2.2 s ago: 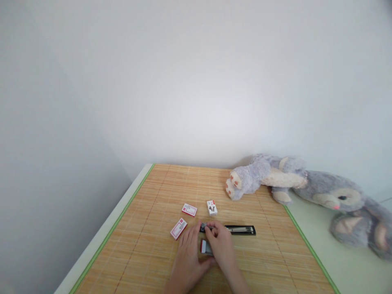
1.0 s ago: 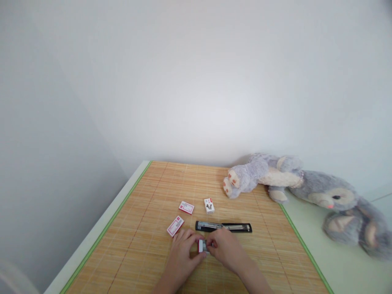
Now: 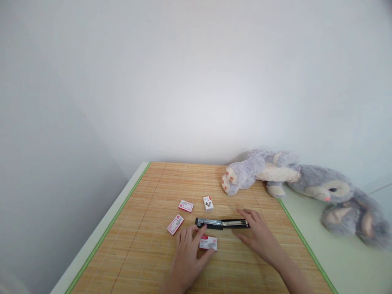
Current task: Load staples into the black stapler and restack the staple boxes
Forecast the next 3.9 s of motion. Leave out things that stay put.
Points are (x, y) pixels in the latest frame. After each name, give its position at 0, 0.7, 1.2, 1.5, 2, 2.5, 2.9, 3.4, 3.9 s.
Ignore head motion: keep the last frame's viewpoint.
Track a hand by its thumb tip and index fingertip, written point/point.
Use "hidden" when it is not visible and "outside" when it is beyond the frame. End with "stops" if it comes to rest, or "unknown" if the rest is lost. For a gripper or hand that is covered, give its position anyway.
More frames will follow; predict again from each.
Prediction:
black stapler: (222, 224) (209, 222) (207, 223) (214, 222) (222, 226) (224, 219) (227, 222) (227, 222) (213, 234)
white and grey staple box with red patch: (208, 243) (208, 243) (208, 243) (189, 231) (177, 218) (187, 236) (180, 235) (187, 234) (190, 231)
red-bordered white staple box: (186, 206) (186, 206) (186, 206) (186, 206) (186, 206) (190, 216) (190, 217) (186, 216) (185, 211)
small white staple box with stapler picture: (208, 203) (208, 203) (208, 203) (208, 203) (208, 203) (208, 203) (208, 203) (195, 216) (193, 214)
left hand: (210, 250)/(207, 227) (211, 246)/(209, 230) (211, 252)/(210, 237) (190, 233)/(186, 226) (175, 225)/(182, 200) (188, 238)/(189, 215) (180, 238)/(187, 213) (189, 234)/(186, 216) (191, 231)/(194, 213)
right hand: (240, 233)/(236, 216) (209, 224)/(207, 214) (205, 226)/(202, 219) (212, 225)/(209, 217) (220, 227)/(217, 219) (224, 219)/(222, 210) (215, 209)/(212, 193) (197, 224)/(196, 210) (211, 231)/(215, 231)

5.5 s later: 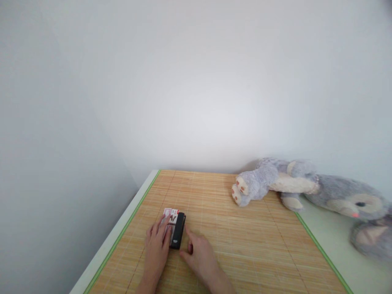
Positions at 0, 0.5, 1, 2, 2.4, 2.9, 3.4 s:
left hand: (167, 229)/(170, 216) (219, 255)/(219, 232) stops
right hand: (185, 254)/(185, 227) (230, 259)/(235, 236) stops

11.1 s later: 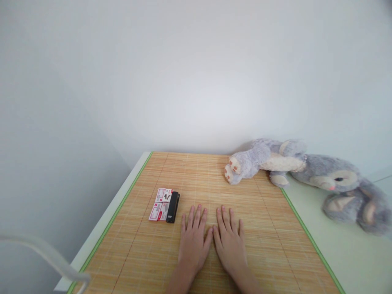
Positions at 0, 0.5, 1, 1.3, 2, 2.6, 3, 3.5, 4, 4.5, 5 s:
black stapler: (173, 207) (173, 206) (207, 207) (208, 205) (222, 204) stops
white and grey staple box with red patch: (163, 212) (163, 212) (163, 212) (163, 212) (163, 212) (207, 231) (216, 227) (210, 224) (212, 224) (222, 225) (219, 225)
left hand: (208, 228)/(209, 210) (176, 214)/(172, 203) (215, 227)/(213, 214) (205, 227)/(205, 212) (200, 223)/(205, 206) (203, 237)/(207, 225) (210, 236)/(210, 223) (208, 232)/(208, 220) (208, 231)/(208, 220) (213, 235)/(213, 221) (204, 211)/(202, 199)
right hand: (218, 229)/(218, 211) (216, 228)/(217, 210) (207, 210)/(206, 198) (206, 210)/(203, 206) (245, 208)/(244, 199) (223, 230)/(218, 233) (226, 233)/(225, 218) (216, 223)/(214, 223) (220, 222)/(218, 223) (229, 232)/(224, 219) (220, 229)/(216, 225)

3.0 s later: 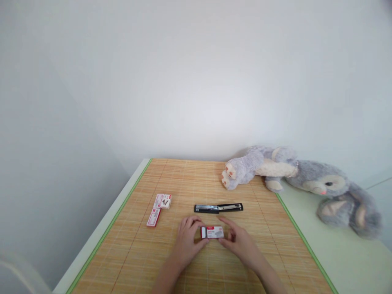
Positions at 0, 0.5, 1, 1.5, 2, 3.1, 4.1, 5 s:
black stapler: (219, 208) (219, 208) (219, 208) (219, 208) (219, 208) (225, 219) (216, 218) (227, 213)
left hand: (206, 241)/(207, 228) (205, 236)/(205, 225) (205, 236)/(205, 225) (210, 240)/(210, 225) (201, 215)/(200, 204) (208, 226)/(208, 217) (208, 227)/(207, 218) (198, 236)/(211, 224)
right hand: (222, 238)/(222, 223) (213, 228)/(210, 228) (216, 226)/(215, 228) (225, 237)/(221, 224) (217, 233)/(213, 230) (214, 221)/(211, 218) (230, 217)/(229, 216) (226, 217)/(226, 213)

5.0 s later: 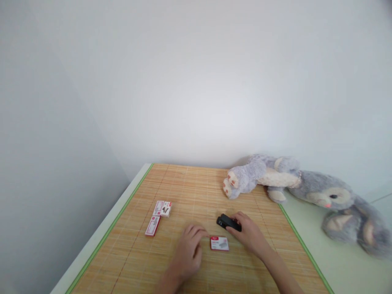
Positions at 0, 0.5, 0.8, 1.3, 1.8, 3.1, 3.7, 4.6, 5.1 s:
black stapler: (229, 223) (229, 230) (221, 230) stops
white and grey staple box with red patch: (219, 243) (206, 235) (212, 237) (213, 238) (213, 238) (213, 238) hidden hidden hidden
red-bordered white staple box: (153, 225) (153, 225) (153, 225) (154, 228) (211, 235) (213, 236) hidden hidden hidden
red-bordered white staple box: (158, 208) (158, 208) (158, 208) (158, 208) (158, 208) (209, 237) (214, 237) stops
small white staple box with stapler picture: (166, 209) (166, 209) (166, 209) (166, 209) (166, 209) (166, 209) (166, 209) (171, 209) (212, 219)
left hand: (199, 248)/(213, 235) (204, 247)/(212, 225) (212, 251)/(217, 225) (160, 230)/(155, 222) (215, 241)/(207, 222) (206, 249)/(213, 226) (217, 253)/(219, 226) (172, 204)/(172, 202) (210, 215)/(210, 214)
right hand: (228, 228)/(228, 224) (228, 244)/(228, 230) (220, 244)/(219, 229) (226, 239)/(224, 227) (227, 238)/(223, 226) (224, 238)/(221, 227) (225, 238)/(221, 227) (219, 258)/(224, 223) (218, 251)/(220, 221)

